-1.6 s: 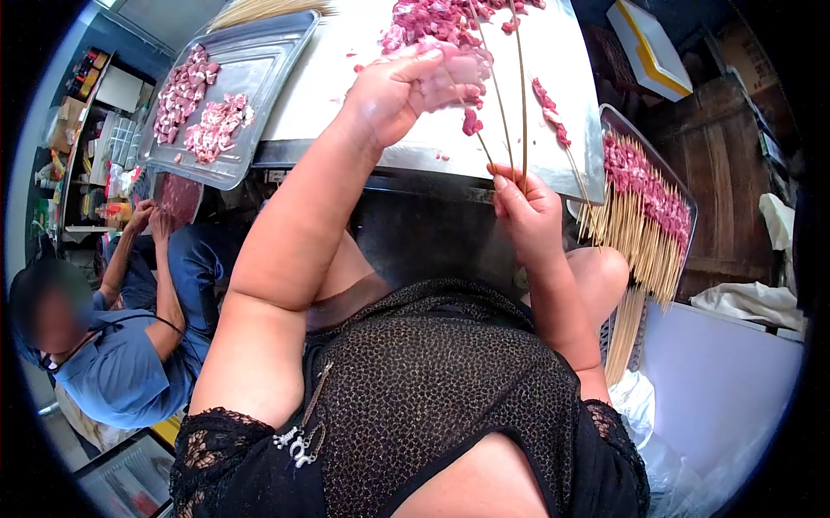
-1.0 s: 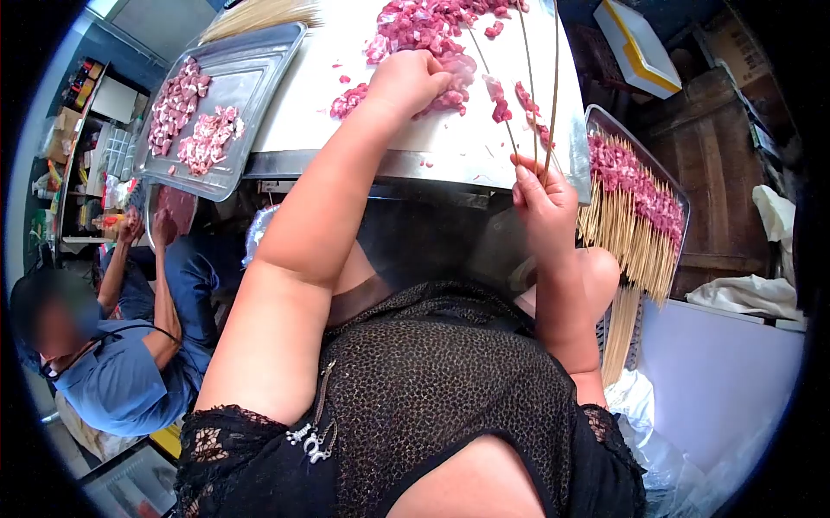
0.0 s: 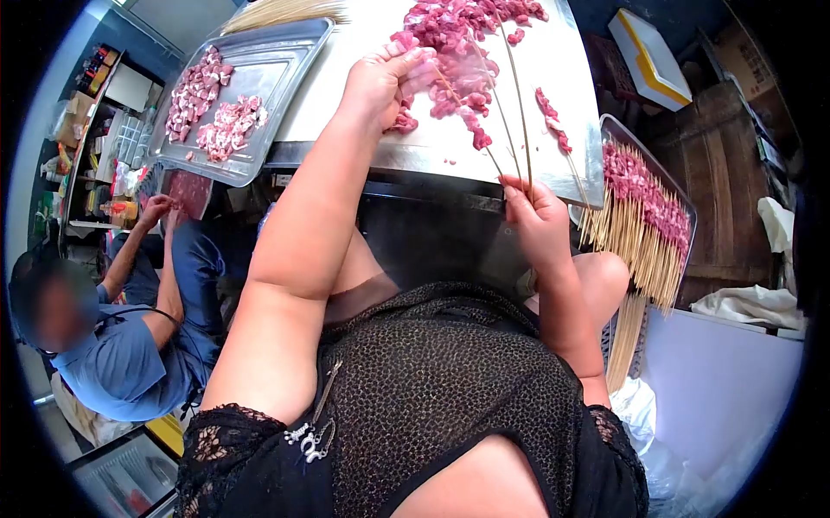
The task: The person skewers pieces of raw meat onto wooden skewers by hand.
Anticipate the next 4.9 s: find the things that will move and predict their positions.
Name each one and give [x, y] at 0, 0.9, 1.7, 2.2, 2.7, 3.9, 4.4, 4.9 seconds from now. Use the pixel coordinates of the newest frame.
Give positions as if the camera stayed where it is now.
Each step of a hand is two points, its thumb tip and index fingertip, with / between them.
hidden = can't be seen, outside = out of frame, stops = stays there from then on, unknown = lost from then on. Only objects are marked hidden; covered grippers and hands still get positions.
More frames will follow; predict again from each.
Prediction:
wooden skewer with meat: [476, 129] [478, 133] [477, 130] [476, 125] [477, 126] [463, 104] [454, 122] [599, 97]
bunch of bare wooden skewers: [514, 106] [517, 111] [513, 106] [514, 102] [517, 99] [497, 79] [479, 85] [614, 81]
left hand: [417, 50]/[420, 51] [449, 68]/[454, 58] [422, 51]/[441, 54] [432, 50]/[448, 52] [421, 43]/[436, 43] [421, 41]/[440, 43] [427, 41]/[453, 60] [416, 46]/[422, 44]
right hand: [509, 190]/[501, 180] [510, 188]/[499, 180] [507, 185]/[498, 176] [507, 179]/[497, 171] [507, 183]/[497, 173] [491, 154]/[482, 144] [471, 168]/[460, 158] [608, 157]/[607, 144]

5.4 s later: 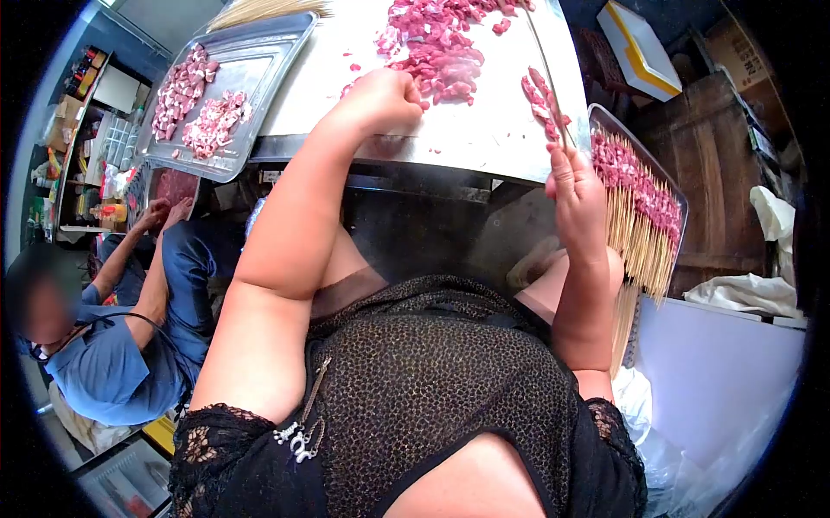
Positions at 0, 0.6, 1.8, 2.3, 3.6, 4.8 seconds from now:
wooden skewer with meat: hidden [460, 97] [455, 100] [455, 98] [450, 102] [511, 102]
bunch of bare wooden skewers: [550, 78] [501, 99] [496, 93] [495, 89] [492, 93] [549, 97]
left hand: [419, 111]/[410, 110] [397, 44]/[409, 60] [392, 37]/[412, 37] [407, 39]/[426, 41] [393, 42]/[416, 39] [434, 85]/[429, 85]
right hand: [557, 154]/[547, 158] [506, 169]/[502, 153] [507, 167]/[503, 156] [504, 164]/[498, 153] [495, 171]/[488, 160] [532, 165]/[521, 157]

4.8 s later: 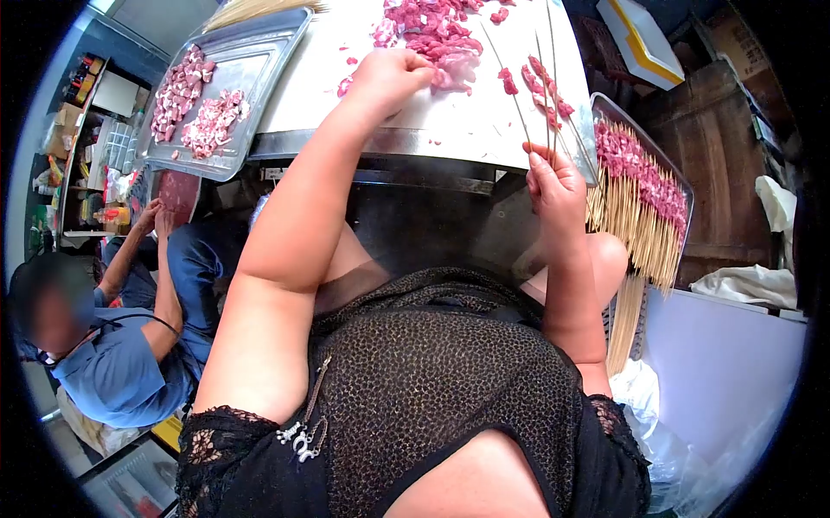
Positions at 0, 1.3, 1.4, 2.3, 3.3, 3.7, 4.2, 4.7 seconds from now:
wooden skewer with meat: [511, 91] [489, 97] [494, 96] [462, 102] [456, 94] [461, 84] [464, 87] [436, 105]
bunch of bare wooden skewers: [550, 84] [527, 91] [533, 89] [504, 89] [499, 82] [503, 72] [509, 80] [479, 92]
left hand: [432, 75]/[427, 76] [431, 81]/[435, 70] [430, 74]/[432, 65] [409, 35]/[424, 35] [395, 28]/[412, 22] [420, 71]/[429, 60] [369, 103]/[367, 99] [365, 41]/[371, 35]
right hand: [535, 155]/[523, 146] [522, 163]/[511, 156] [527, 165]/[515, 158] [505, 170]/[495, 162] [499, 159]/[489, 152] [496, 148]/[485, 139] [507, 153]/[495, 145] [487, 168]/[479, 160]

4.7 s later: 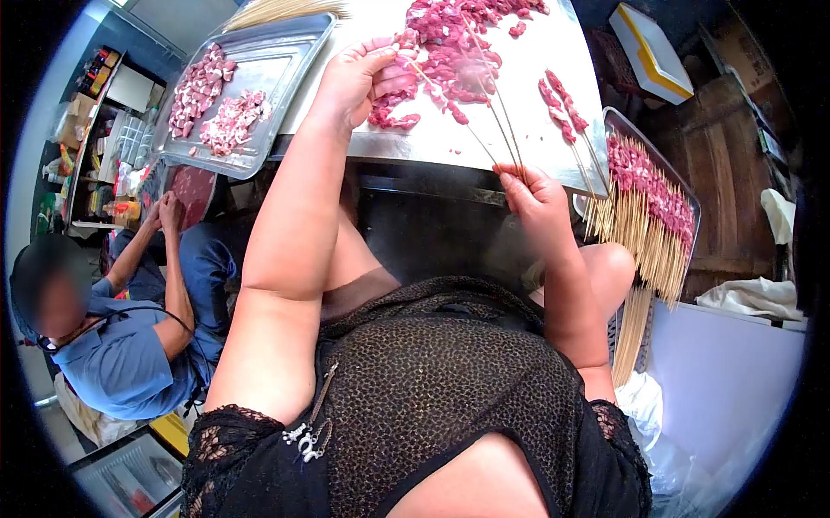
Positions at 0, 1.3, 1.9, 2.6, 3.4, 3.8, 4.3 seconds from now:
wooden skewer with meat: [458, 115] [462, 115] [461, 109] [458, 108] [488, 91] [462, 111] [460, 115]
bunch of bare wooden skewers: [499, 104] [503, 105] [505, 100] [498, 101] [531, 86] [506, 100] [504, 103]
left hand: [391, 50]/[397, 43] [421, 56]/[419, 40] [403, 38]/[425, 42] [427, 47]/[444, 56] [417, 91]/[425, 85] [391, 44]/[401, 46] [362, 36]/[399, 45]
right hand: [505, 178]/[497, 170] [503, 182]/[495, 172] [503, 176]/[493, 167] [495, 172]/[481, 167] [520, 158]/[508, 150] [504, 176]/[494, 169] [503, 179]/[496, 174]

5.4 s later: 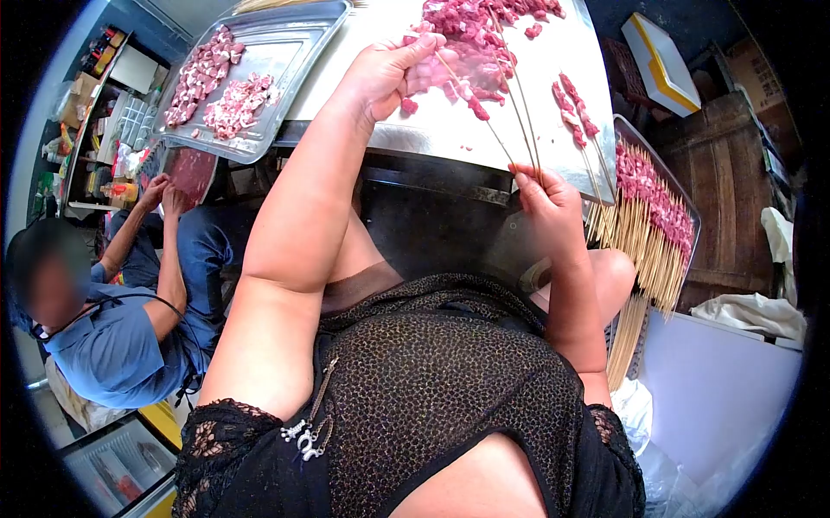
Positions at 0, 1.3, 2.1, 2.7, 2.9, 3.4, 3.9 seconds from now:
wooden skewer with meat: [479, 110] [477, 106] [475, 101] [483, 95] [479, 99] [471, 103] [465, 96]
left hand: [428, 37]/[442, 45] [401, 26]/[426, 28] [419, 28]/[444, 30] [439, 38]/[458, 41] [429, 37]/[445, 36] [423, 33]/[445, 33] [429, 33]/[451, 30]
right hand: [520, 177]/[512, 169] [517, 178]/[510, 168] [512, 171]/[503, 161] [508, 165]/[497, 155] [508, 172]/[500, 160] [503, 176]/[495, 164] [496, 169]/[481, 164]

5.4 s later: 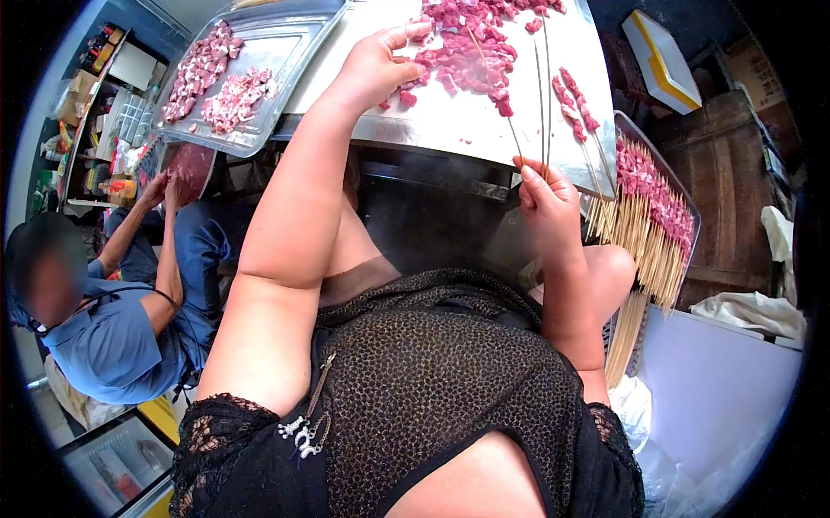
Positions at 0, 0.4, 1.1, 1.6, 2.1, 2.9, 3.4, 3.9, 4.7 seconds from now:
wooden skewer with meat: [502, 104] [491, 104] [471, 104] [473, 106] [480, 102] [463, 93] [499, 93] [485, 103] [582, 117]
bunch of bare wooden skewers: [543, 96] [534, 96] [516, 98] [517, 97] [522, 94] [497, 82] [542, 74] [526, 82] hidden
left hand: [419, 65]/[431, 28] [403, 106]/[409, 99] [411, 28]/[427, 31] [419, 30]/[434, 31] [435, 34]/[450, 36] [436, 25]/[460, 35] [410, 18]/[473, 33] [454, 28]/[484, 41] [474, 85]/[466, 84]

